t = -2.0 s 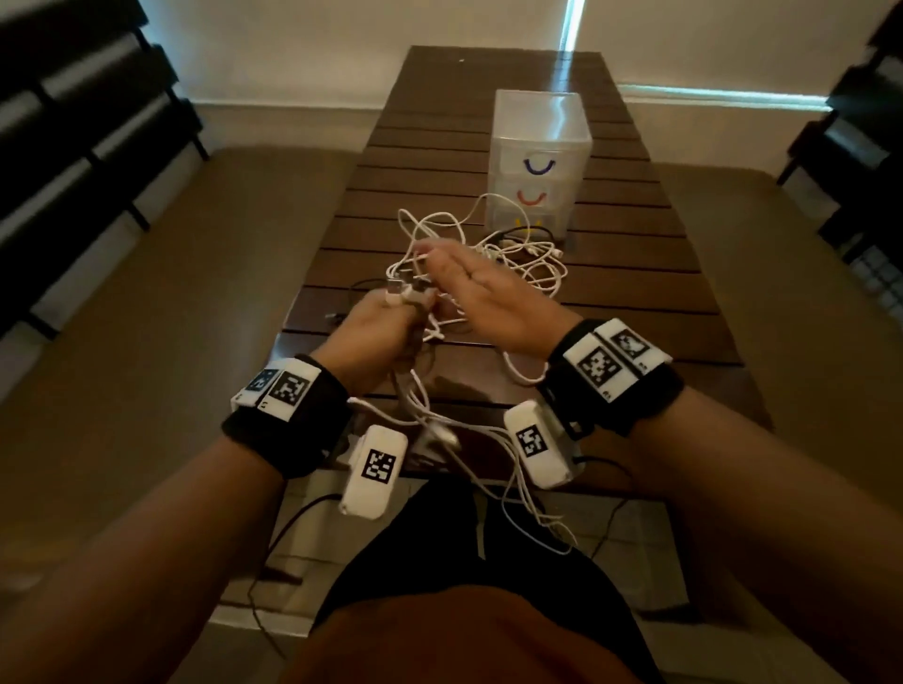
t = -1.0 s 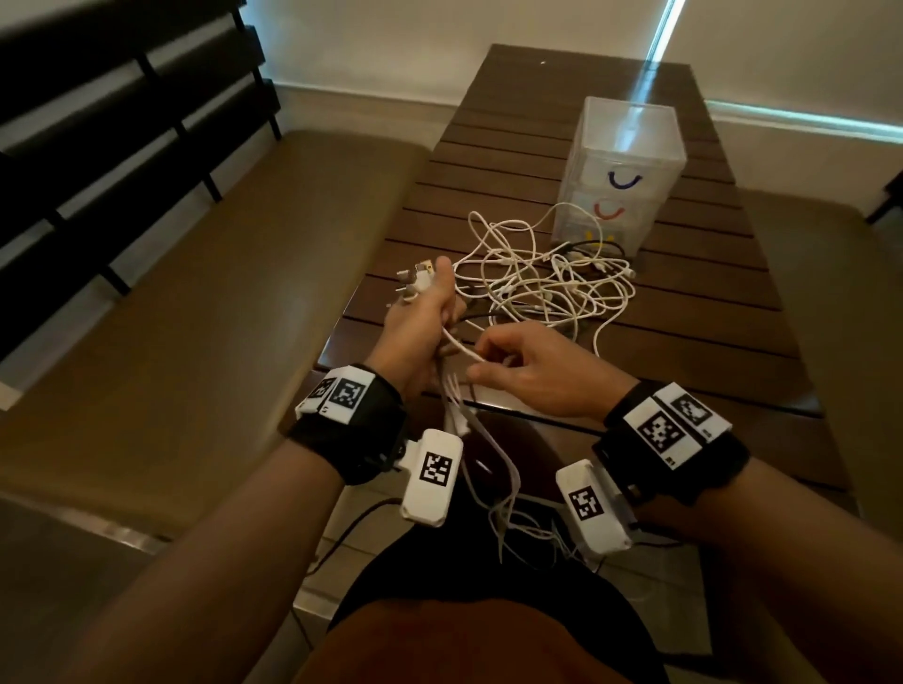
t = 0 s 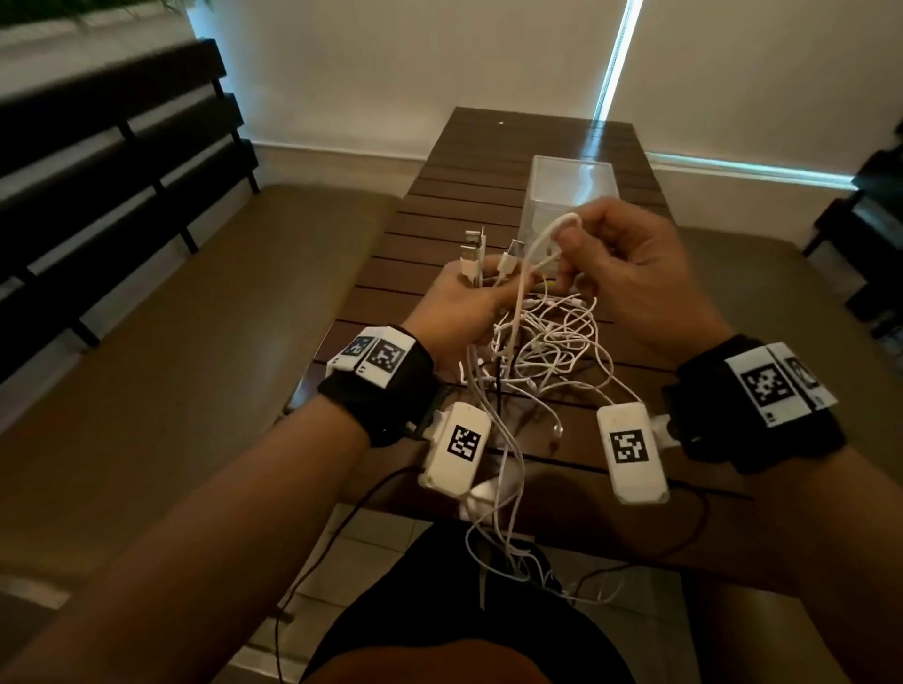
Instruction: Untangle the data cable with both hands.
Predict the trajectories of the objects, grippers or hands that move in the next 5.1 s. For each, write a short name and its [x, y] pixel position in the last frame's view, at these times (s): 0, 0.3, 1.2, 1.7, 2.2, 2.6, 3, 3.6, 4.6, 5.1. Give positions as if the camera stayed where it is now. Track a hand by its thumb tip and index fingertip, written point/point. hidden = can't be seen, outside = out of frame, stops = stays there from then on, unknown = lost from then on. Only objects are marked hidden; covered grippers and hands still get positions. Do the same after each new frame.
bundle of white data cables: [476, 364] [484, 357] [442, 391] [513, 404] [704, 465] [808, 481] [759, 478] [717, 540] [512, 372] [445, 397]
tangle of white cables: [550, 341] [553, 329] [551, 337] [550, 362] [539, 342] stops
left hand: [532, 277]/[540, 282] [543, 271]/[554, 269] [507, 324]/[504, 333] [608, 352]/[597, 358] [831, 371]/[824, 439] [900, 349]/[900, 432] [859, 323]/[850, 399] [832, 464]/[797, 516] [495, 253]/[506, 286] [424, 286]/[438, 318]
right hand: [555, 238]/[546, 230] [514, 328]/[508, 351] [631, 284]/[609, 272] [610, 368]/[615, 396] [895, 513]/outside [750, 501]/[755, 515] [721, 638]/[775, 650] [792, 555]/[777, 568] [538, 355]/[518, 409] [458, 414]/[466, 453]

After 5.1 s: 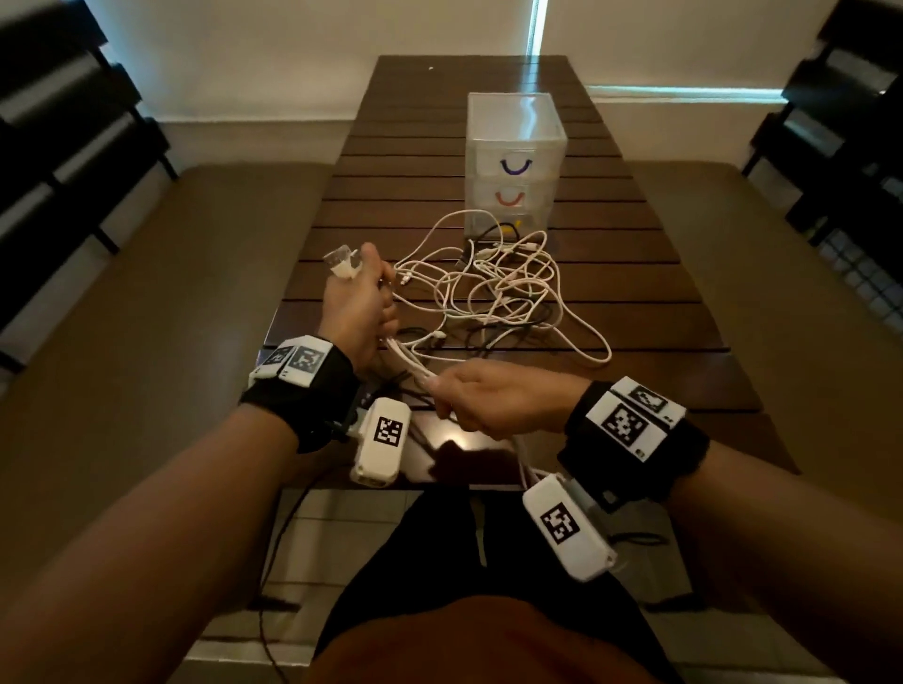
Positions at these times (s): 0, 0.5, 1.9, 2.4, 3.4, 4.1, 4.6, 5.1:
bundle of white data cables: [409, 360] [384, 383] [403, 353] [406, 373] [426, 372] [427, 380] [443, 357] [486, 349]
left hand: [368, 245]/[389, 277] [340, 263]/[359, 293] [433, 242]/[447, 246] [438, 249]/[438, 282] [492, 261]/[488, 299] [466, 265]/[466, 290] [506, 241]/[509, 264] [532, 270]/[538, 284]
right hand: [425, 375]/[440, 414] [425, 355]/[413, 345] [435, 260]/[407, 247] [539, 168]/[550, 144] [511, 262]/[536, 231] [586, 135]/[582, 102] [531, 188]/[519, 218] [630, 191]/[609, 189]

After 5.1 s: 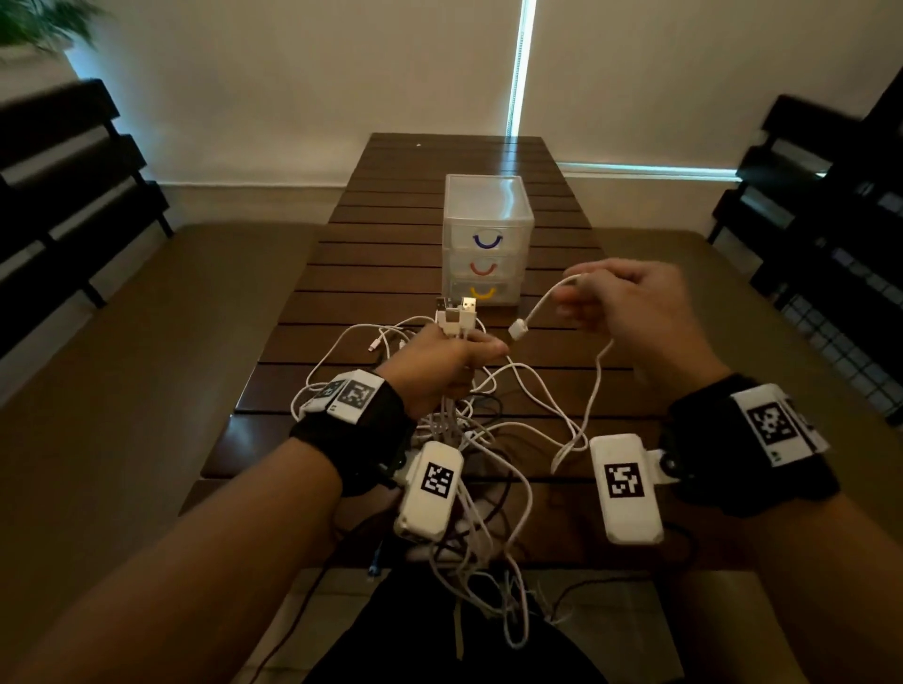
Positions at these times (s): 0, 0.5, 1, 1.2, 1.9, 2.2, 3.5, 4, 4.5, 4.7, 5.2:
bundle of white data cables: [451, 420] [462, 412] [415, 422] [400, 434] [602, 462] [673, 487] [749, 582] [705, 558] [672, 520] [602, 450] [378, 441]
tangle of white cables: [459, 388] [459, 388] [459, 388] [451, 395] [430, 375] stops
left hand: [495, 344]/[502, 356] [447, 283]/[457, 325] [453, 328]/[468, 344] [427, 323]/[460, 352] [688, 335]/[641, 383] [774, 348]/[698, 402] [844, 483]/[804, 531] [754, 483]/[774, 508] [723, 439]/[735, 463] [640, 320]/[632, 374] [360, 302]/[343, 359]
right hand: [579, 278]/[559, 277] [518, 425]/[523, 417] [510, 371]/[506, 354] [493, 396]/[495, 395] [774, 490]/[774, 516] [795, 553]/[789, 568] [789, 595]/[766, 580] [758, 396]/[732, 443] [748, 351]/[692, 391] [659, 342]/[587, 383] [407, 440]/[418, 453]

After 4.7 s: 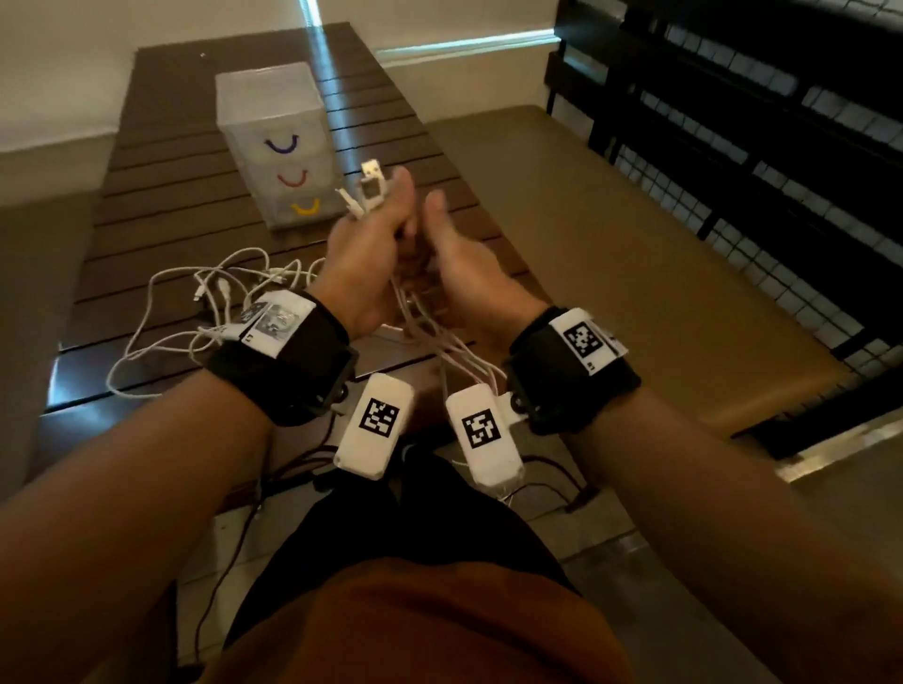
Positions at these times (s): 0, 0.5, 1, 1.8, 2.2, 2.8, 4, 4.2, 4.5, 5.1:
bundle of white data cables: [412, 313] [190, 378] [110, 479] [165, 449] [201, 423] [171, 368] [263, 377] [252, 373] [248, 368] [245, 385]
black data cable: [230, 392] [230, 392] [230, 392] [88, 402] outside [51, 303] [148, 169] [188, 216] [248, 274] [181, 229]
left hand: [409, 175]/[409, 230] [103, 234]/[95, 301] [60, 335]/[14, 403] [170, 370]/[171, 336] [154, 296]/[176, 294] [9, 236]/[48, 248] [239, 234]/[255, 244] [255, 228]/[265, 243] [266, 226]/[277, 226] [245, 255]/[260, 264]
right hand: [429, 192]/[385, 255] [226, 368]/[246, 377] [291, 350]/[312, 345] [225, 361]/[217, 360] [193, 327]/[217, 342] [289, 289]/[302, 297] [305, 179]/[272, 178] [285, 166]/[260, 160] [271, 186]/[271, 205] [303, 242]/[298, 219]

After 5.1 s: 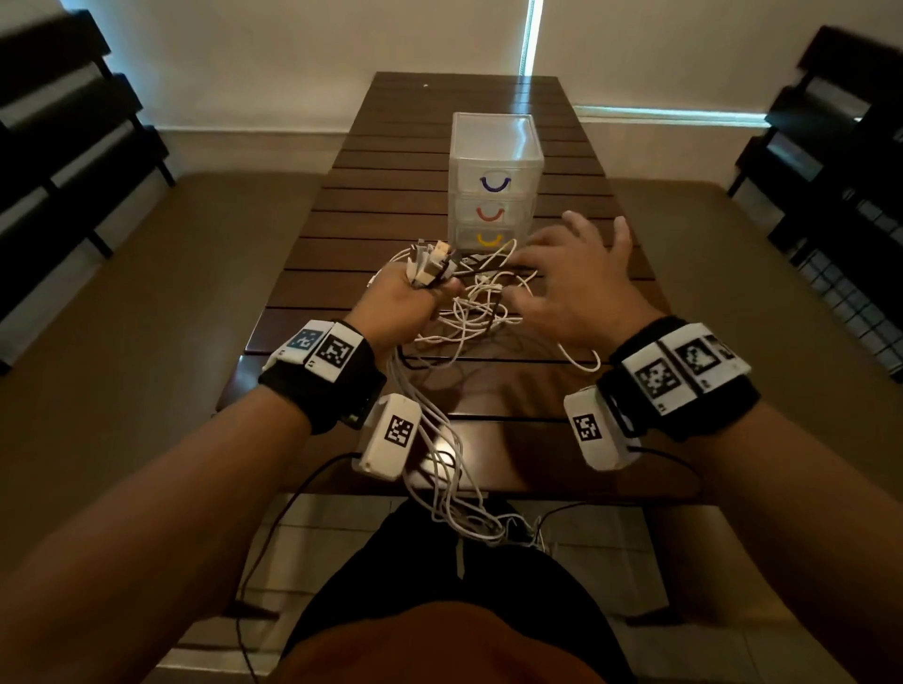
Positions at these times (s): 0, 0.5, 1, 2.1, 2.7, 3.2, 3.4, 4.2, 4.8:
bundle of white data cables: [412, 392] [404, 398] [410, 400] [434, 403] [471, 373] [467, 380] [457, 382] [510, 382] [597, 374]
black data cable: [487, 275] [578, 190] [527, 286] [567, 304] [509, 388] [518, 321] [530, 275] [523, 309] [641, 454]
left hand: [452, 279]/[460, 291] [440, 288]/[447, 308] [458, 289]/[455, 307] [493, 290]/[494, 317] [469, 233]/[493, 269] [473, 246]/[487, 283] [493, 252]/[487, 278] [550, 286]/[547, 294] [653, 219]/[657, 262]
right hand: [508, 283]/[504, 259] [642, 150]/[615, 177] [525, 306]/[475, 232] [500, 300]/[493, 292] [486, 324]/[467, 332] [532, 293]/[520, 312] [542, 290]/[529, 309] [547, 317]/[531, 316] [827, 428]/[798, 449]

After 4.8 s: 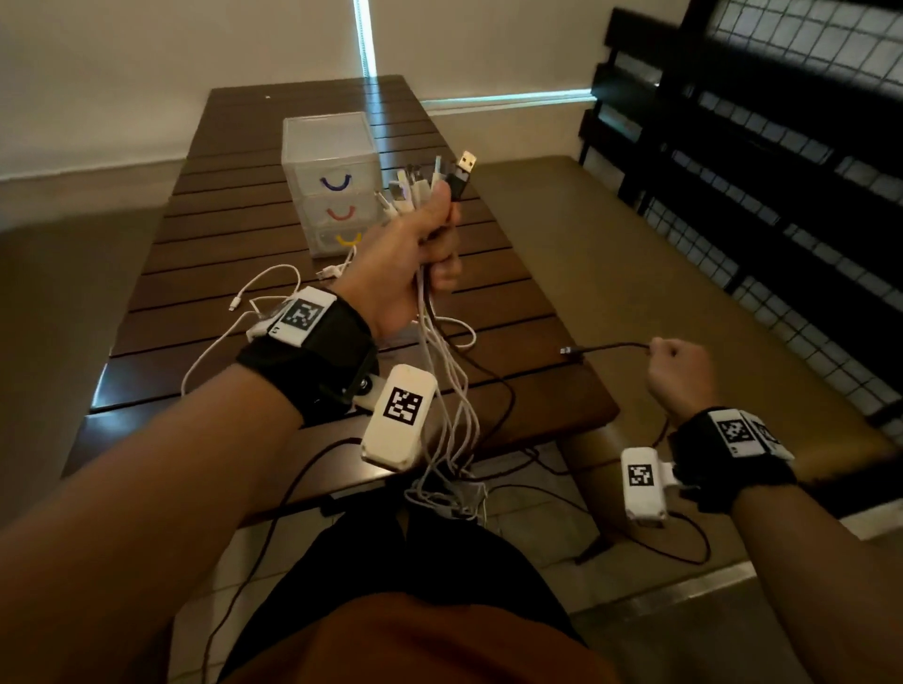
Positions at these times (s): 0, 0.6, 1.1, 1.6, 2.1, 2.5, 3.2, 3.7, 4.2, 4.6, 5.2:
bundle of white data cables: [435, 338] [577, 367] [584, 405] [577, 407] [583, 445] [558, 421] [368, 389] [291, 448] [297, 450] [297, 449] [290, 444]
tangle of white cables: [268, 313] [268, 313] [268, 313] [268, 313] [268, 313] [268, 313] [268, 313] [268, 313] [315, 333] [295, 319] [305, 316]
black data cable: [508, 402] [588, 380] [588, 398] [583, 415] [601, 470] [563, 425] [373, 389] [322, 451] stops
left hand: [444, 187]/[454, 224] [639, 233]/[595, 286] [681, 299]/[634, 309] [676, 290]/[640, 322] [630, 376]/[649, 393] [581, 344]/[593, 340] [382, 284]/[391, 311] [270, 357]/[278, 355] [272, 361]/[282, 359] [273, 361]/[281, 359] [314, 348]/[309, 352]
right hand: [655, 339]/[640, 364] [541, 397]/[545, 385] [561, 489]/[582, 512] [613, 570]/[600, 529] [609, 282]/[572, 317] [542, 273]/[536, 308] [400, 239]/[384, 248] [308, 267]/[298, 270] [339, 317]/[340, 315] [320, 212]/[322, 201] [368, 143]/[355, 133]

